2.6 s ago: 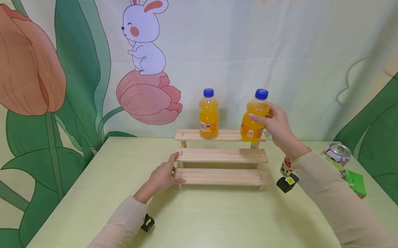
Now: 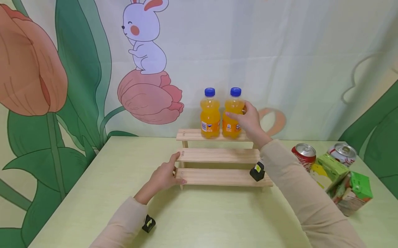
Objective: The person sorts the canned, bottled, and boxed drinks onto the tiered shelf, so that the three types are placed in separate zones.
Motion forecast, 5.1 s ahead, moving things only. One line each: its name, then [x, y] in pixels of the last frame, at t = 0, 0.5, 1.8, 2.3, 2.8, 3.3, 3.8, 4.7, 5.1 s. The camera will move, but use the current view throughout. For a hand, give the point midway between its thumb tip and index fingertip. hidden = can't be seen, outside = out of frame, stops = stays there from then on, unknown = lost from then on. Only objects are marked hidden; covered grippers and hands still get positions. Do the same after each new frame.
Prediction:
right hand: [228, 108] [236, 106] [254, 115] [262, 122] [277, 132] [289, 141] [299, 152] [297, 157] [296, 155]

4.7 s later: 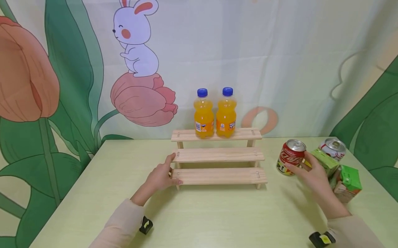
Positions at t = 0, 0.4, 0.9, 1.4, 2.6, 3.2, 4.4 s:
red Coca-Cola can: [290, 157] [290, 157] [288, 156] [285, 155] [287, 154] [289, 153] [281, 152]
right hand: [289, 153] [289, 152] [288, 147] [284, 145] [286, 142] [287, 141] [279, 139]

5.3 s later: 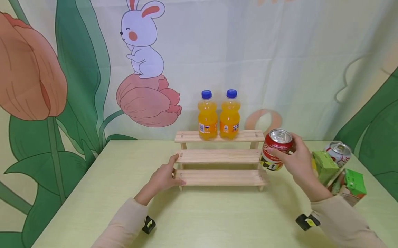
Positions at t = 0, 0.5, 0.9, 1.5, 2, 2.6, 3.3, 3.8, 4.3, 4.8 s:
red Coca-Cola can: [275, 149] [267, 149] [262, 150] [255, 150] [246, 149] [236, 148] [224, 147] [217, 147] [212, 146] [208, 145]
right hand: [272, 138] [265, 138] [259, 137] [250, 138] [241, 137] [232, 136] [221, 136] [215, 135] [209, 134] [207, 134]

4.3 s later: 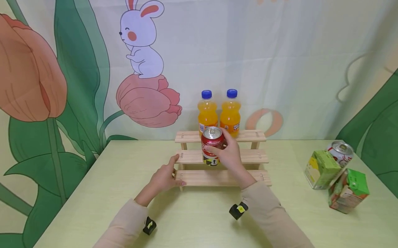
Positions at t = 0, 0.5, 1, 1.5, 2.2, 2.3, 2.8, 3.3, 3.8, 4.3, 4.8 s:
right hand: [210, 135] [207, 134] [206, 134] [210, 138] [219, 144] [222, 145] [231, 148] [244, 152] [259, 156] [276, 158] [303, 158]

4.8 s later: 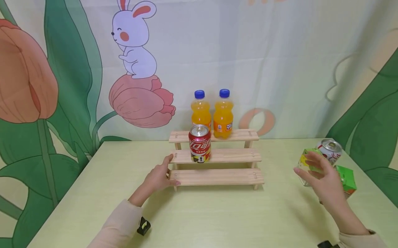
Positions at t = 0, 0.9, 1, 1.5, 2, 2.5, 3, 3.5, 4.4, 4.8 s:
silver Coca-Cola can: [329, 151] [329, 151] [329, 151] [329, 151] [329, 151] [329, 151] [328, 152] [330, 150] [335, 143] [339, 138]
right hand: [294, 156] [320, 143] [321, 142] [320, 138] [320, 137] [318, 142] [314, 145] [317, 143] [326, 132] [332, 125]

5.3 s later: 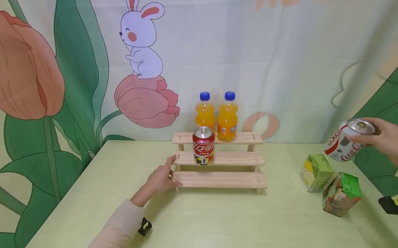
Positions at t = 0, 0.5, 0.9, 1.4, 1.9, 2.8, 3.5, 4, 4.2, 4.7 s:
silver Coca-Cola can: [348, 140] [348, 141] [345, 146] [337, 152] [326, 157] [311, 160] [300, 160] [291, 159] [289, 158] [281, 158]
right hand: [340, 125] [340, 125] [338, 130] [328, 137] [318, 143] [303, 147] [292, 148] [284, 147] [281, 147] [273, 146]

